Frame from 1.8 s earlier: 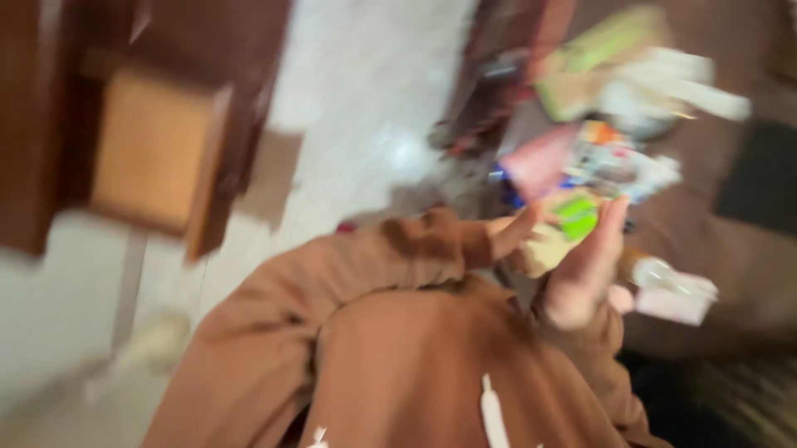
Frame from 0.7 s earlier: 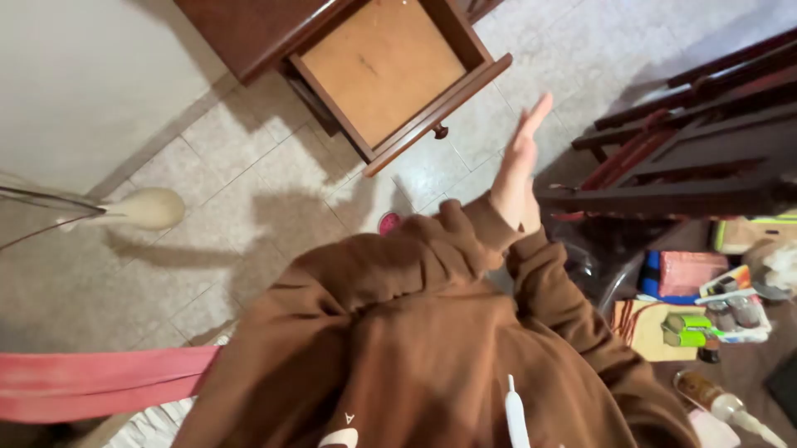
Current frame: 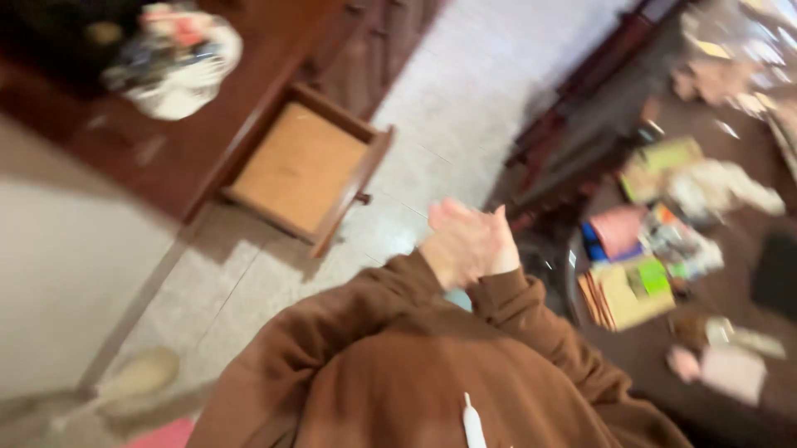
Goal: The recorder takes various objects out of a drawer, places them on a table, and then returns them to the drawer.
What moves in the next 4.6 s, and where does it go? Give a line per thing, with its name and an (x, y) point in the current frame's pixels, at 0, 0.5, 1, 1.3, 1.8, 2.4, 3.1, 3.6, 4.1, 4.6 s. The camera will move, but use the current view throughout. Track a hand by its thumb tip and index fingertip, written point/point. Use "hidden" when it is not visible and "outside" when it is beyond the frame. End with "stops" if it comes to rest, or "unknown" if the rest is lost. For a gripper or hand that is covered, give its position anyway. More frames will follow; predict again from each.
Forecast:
tan pouch with neon green zipper: (658, 168) (658, 168) (658, 168) (658, 168) (675, 172) (735, 165) (410, 221) (310, 170) (282, 175) (274, 167)
left hand: (491, 236)/(487, 193) (508, 313)/(533, 300) (620, 273)/(630, 244) (642, 205)/(670, 163) (652, 193)/(646, 153) (693, 201)/(686, 170) (359, 228)/(352, 202) (282, 214)/(299, 215) (293, 206)/(302, 198) (280, 192)/(267, 194)
right hand: (513, 214)/(477, 195) (523, 287)/(515, 276) (611, 297)/(637, 266) (656, 325)/(662, 314) (677, 304)/(686, 287) (650, 272)/(663, 245) (471, 203)/(456, 193) (337, 148)/(332, 141) (285, 138)/(283, 133) (262, 117)/(262, 111)

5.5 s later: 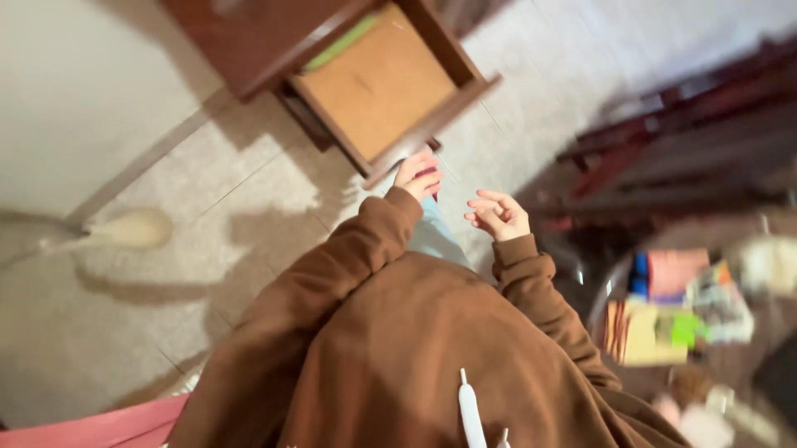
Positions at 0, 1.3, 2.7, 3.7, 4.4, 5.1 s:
pink bubble-wrap packet with blue strap: (670, 274) (670, 274) (678, 279) (398, 157) (341, 104) (340, 112)
left hand: (436, 176)/(429, 155) (638, 264)/(645, 239) (684, 292)/(696, 252) (361, 210)/(339, 181) (342, 158)/(320, 143) (358, 148)/(340, 132)
right hand: (481, 210)/(479, 195) (682, 346)/(696, 340) (684, 309)/(692, 295) (402, 182)/(407, 126) (343, 110)/(337, 84) (355, 123)/(340, 90)

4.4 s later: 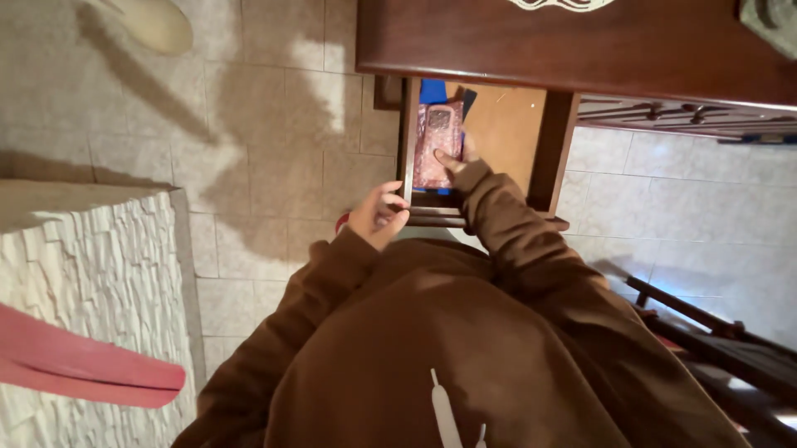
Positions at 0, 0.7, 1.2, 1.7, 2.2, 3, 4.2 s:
pink bubble-wrap packet with blue strap: (437, 143) (430, 149) (432, 153) (439, 161) stops
left hand: (406, 218)/(398, 186) (425, 222)/(422, 193) (428, 229)/(429, 204) (408, 259)/(453, 264) (480, 379)/outside outside/(508, 433) outside
right hand: (435, 155)/(449, 126) (434, 171)/(447, 135) (443, 191)/(452, 159) (455, 317)/(473, 288) outside/(452, 444) outside outside

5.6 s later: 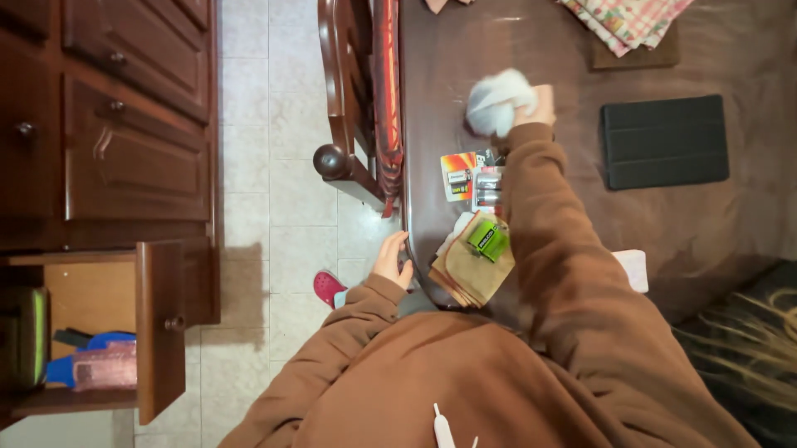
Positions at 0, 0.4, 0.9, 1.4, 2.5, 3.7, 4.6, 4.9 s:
white plastic bag containing a dark object: (501, 103) (530, 136) (464, 185) (420, 210) (441, 242) (454, 243) (462, 247) (459, 258)
left hand: (409, 264)/(407, 233) (462, 210)/(443, 154) (465, 201)/(441, 169) (416, 224)/(400, 210) (374, 235)/(390, 207) (450, 266)/(443, 228) (413, 275)/(404, 270) (405, 282)/(394, 275)
right hand: (519, 99)/(524, 93) (538, 122)/(528, 112) (492, 191)/(466, 163) (438, 221)/(431, 183) (467, 229)/(452, 219) (493, 236)/(469, 208) (509, 249)/(510, 227) (512, 255)/(512, 237)

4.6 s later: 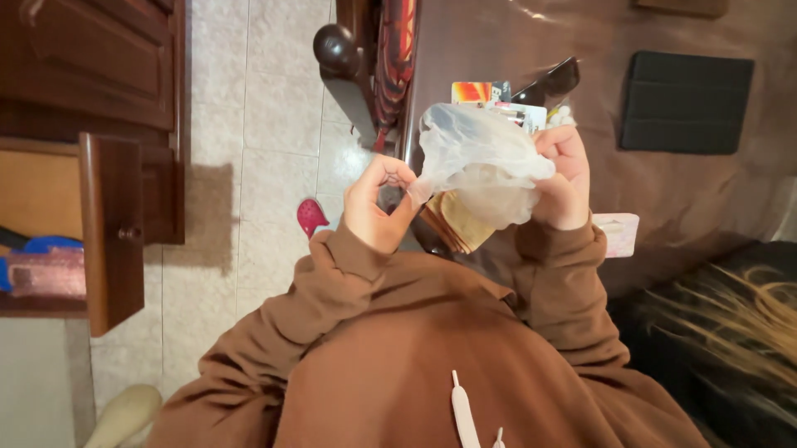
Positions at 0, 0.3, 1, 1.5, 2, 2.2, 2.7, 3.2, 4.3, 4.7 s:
white plastic bag containing a dark object: (481, 162) (477, 172) (465, 179) (453, 183) (454, 189) (456, 187) (446, 189) (436, 179) (437, 181) (414, 167)
left hand: (423, 186)/(413, 179) (415, 189)/(404, 180) (402, 193)/(391, 186) (384, 199)/(375, 193) (387, 202)/(377, 197) (391, 198)/(380, 193) (414, 163)/(417, 140) (386, 148)/(394, 132) (392, 134)/(429, 137) (371, 114)/(404, 95)
right hand: (533, 170)/(539, 145) (536, 176)/(539, 156) (534, 181)/(536, 150) (522, 190)/(523, 159) (519, 194)/(521, 164) (521, 193)/(522, 163) (485, 190)/(484, 151) (454, 181)/(461, 130) (483, 143)/(469, 129) (457, 136)/(413, 119)

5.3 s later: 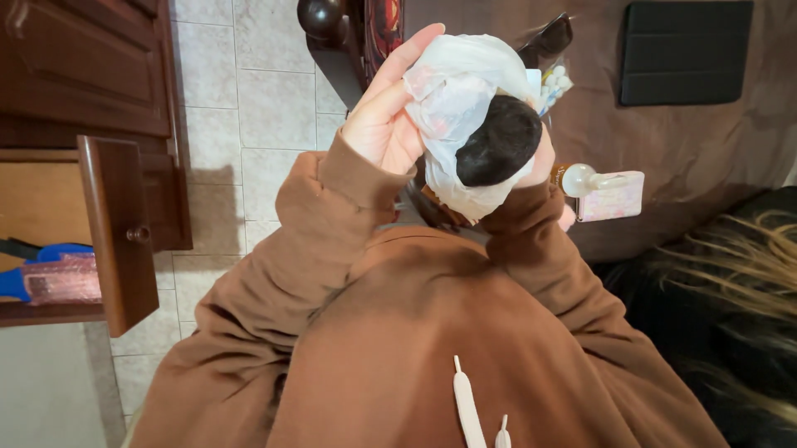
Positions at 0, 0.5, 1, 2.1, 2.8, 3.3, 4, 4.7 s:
white plastic bag containing a dark object: (473, 124) (438, 125) (433, 125) (446, 128) (449, 129) (447, 129) (441, 161) (395, 143)
left hand: (416, 78)/(435, 30) (370, 78)/(390, 49) (363, 80)/(384, 54) (387, 107)/(389, 77) (377, 97)/(390, 86) (416, 128)/(407, 108) (409, 184)/(411, 121) (389, 156)/(389, 139)
right hand: (518, 102)/(467, 60) (500, 95)/(460, 71) (495, 93)/(458, 82) (503, 92)/(463, 76) (516, 89)/(471, 78) (498, 93)/(460, 75) (459, 136)/(455, 124) (391, 177)/(386, 125)

